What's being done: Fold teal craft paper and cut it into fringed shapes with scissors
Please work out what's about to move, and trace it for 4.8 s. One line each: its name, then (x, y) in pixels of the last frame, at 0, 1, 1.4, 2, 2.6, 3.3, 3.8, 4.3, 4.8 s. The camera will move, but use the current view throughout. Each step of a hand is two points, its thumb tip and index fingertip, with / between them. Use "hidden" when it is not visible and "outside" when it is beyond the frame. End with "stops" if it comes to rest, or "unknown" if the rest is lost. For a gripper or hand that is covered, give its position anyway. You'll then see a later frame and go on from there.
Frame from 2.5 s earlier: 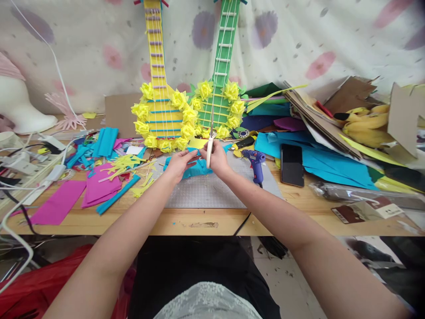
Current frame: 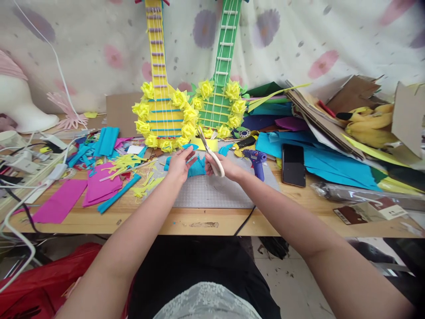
white-handled scissors: (211, 154) (209, 153) (215, 154) (212, 159) (215, 157) (226, 144) (251, 135) (246, 136) (222, 150)
small teal paper piece: (191, 147) (196, 157) (191, 151) (197, 150) (199, 153) (211, 150) (226, 148) stops
left hand: (194, 148)/(189, 150) (196, 161)/(197, 153) (192, 154)/(190, 151) (194, 152)/(197, 146) (196, 154)/(196, 149) (209, 150)/(208, 151) (224, 152)/(222, 148) (223, 152)/(222, 148) (207, 156)/(205, 153)
right hand: (201, 156)/(208, 163) (197, 154)/(201, 157) (209, 159)/(214, 167) (207, 168)/(214, 172) (209, 164)/(220, 167) (209, 151)/(220, 149) (237, 142)/(243, 138) (233, 146)/(237, 142) (221, 160)/(224, 156)

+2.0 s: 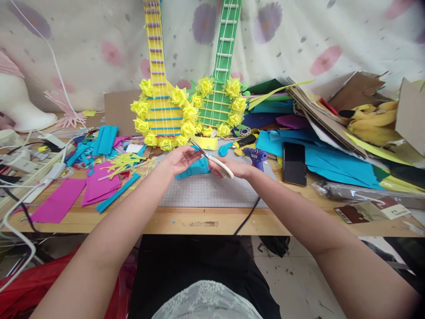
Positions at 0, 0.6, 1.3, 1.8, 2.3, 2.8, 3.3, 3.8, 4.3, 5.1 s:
white-handled scissors: (212, 159) (215, 156) (226, 143) (252, 134) (247, 135) (222, 148) (216, 151) (216, 151) (213, 164) (215, 167)
small teal paper piece: (196, 149) (198, 152) (210, 149) (226, 147) stops
long teal paper strip: (195, 168) (195, 168) (195, 168) (195, 168) (195, 168) (195, 168) (204, 164) (191, 174) (181, 146) (204, 153)
left hand: (194, 151)/(196, 145) (195, 153)/(195, 148) (209, 149)/(208, 150) (224, 151)/(222, 146) (223, 151)/(222, 147) (207, 155)/(205, 152) (202, 173)/(202, 158) (191, 161)/(190, 157) (173, 132)/(165, 132) (206, 154)/(200, 152)
right hand: (206, 167)/(214, 171) (209, 163)/(220, 166) (209, 150)/(220, 148) (237, 141)/(244, 137) (233, 145)/(237, 141) (221, 159)/(224, 155) (218, 164)/(220, 157) (217, 161)/(218, 158) (221, 168)/(218, 166) (207, 145)/(214, 141)

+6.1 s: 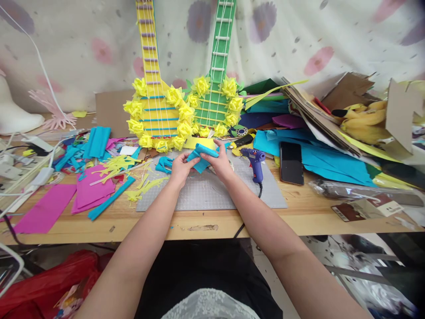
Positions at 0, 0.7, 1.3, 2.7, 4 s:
long teal paper strip: (203, 157) (210, 150) (212, 149) (210, 156) (199, 151)
right hand: (201, 154)/(213, 141) (217, 143)/(221, 142) (224, 141)/(228, 142) (202, 154)/(205, 156) (195, 157)/(201, 156)

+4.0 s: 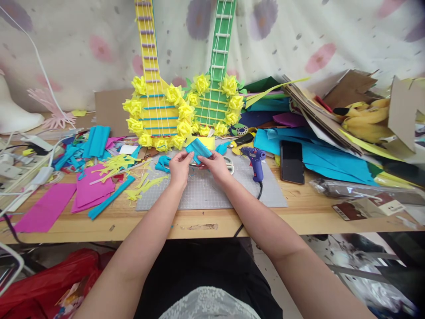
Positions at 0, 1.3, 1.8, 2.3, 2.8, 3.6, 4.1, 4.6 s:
left hand: (195, 152)/(190, 154) (185, 146)/(189, 152) (191, 149)/(186, 152) (194, 148)/(188, 152) (198, 151)/(193, 153) (200, 154)/(195, 157) (207, 158)/(201, 161) (208, 159)/(201, 160)
right hand: (195, 156)/(201, 155) (206, 156)/(198, 158) (203, 158)/(199, 153) (196, 155)/(200, 156) (196, 154)/(202, 155) (199, 152)/(200, 153) (204, 147)/(206, 151) (202, 146)/(206, 151)

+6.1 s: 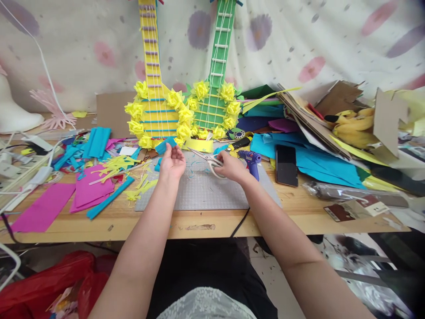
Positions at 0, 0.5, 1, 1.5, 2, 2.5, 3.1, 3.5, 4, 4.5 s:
white-handled scissors: (209, 159) (193, 166) (196, 167) (198, 166) (201, 168) (202, 168) (206, 163) (206, 162) (207, 163) (208, 165)
long teal paper strip: (166, 145) (170, 150) (175, 155) (184, 151) (188, 152) stops
right hand: (214, 169)/(217, 162) (186, 171)/(198, 171) (186, 171)/(191, 173) (190, 165)/(197, 175) (193, 168)/(201, 178) (193, 169)/(204, 178) (198, 163)/(203, 172) (199, 162)/(205, 172) (201, 165)/(208, 173) (202, 169)/(211, 175)

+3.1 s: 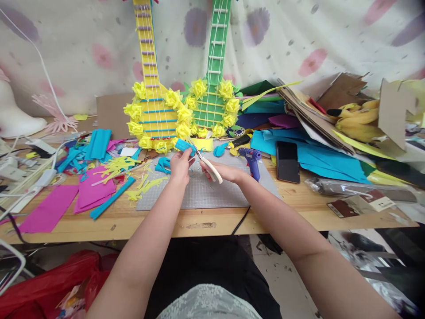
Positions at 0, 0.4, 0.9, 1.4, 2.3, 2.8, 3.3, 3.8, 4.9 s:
white-handled scissors: (205, 161) (204, 161) (206, 162) (207, 164) (209, 163) (209, 164) (207, 161) (204, 163) (209, 143)
long teal paper strip: (185, 147) (186, 148) (186, 148) (187, 150) (191, 150) (191, 152) (191, 153) (187, 157) (191, 148)
left hand: (193, 146)/(189, 151) (193, 149)/(191, 152) (193, 150)/(191, 152) (192, 154)/(191, 153) (195, 154)/(194, 153) (193, 157)/(191, 156) (195, 158)/(195, 156) (192, 160)/(189, 159) (196, 148)/(193, 153)
right hand: (197, 162)/(203, 171) (198, 161)/(205, 170) (200, 164)/(207, 172) (201, 168)/(210, 173) (203, 167)/(211, 173) (204, 169)/(211, 174) (200, 167)/(208, 171) (199, 168)/(208, 174) (193, 150)/(205, 148)

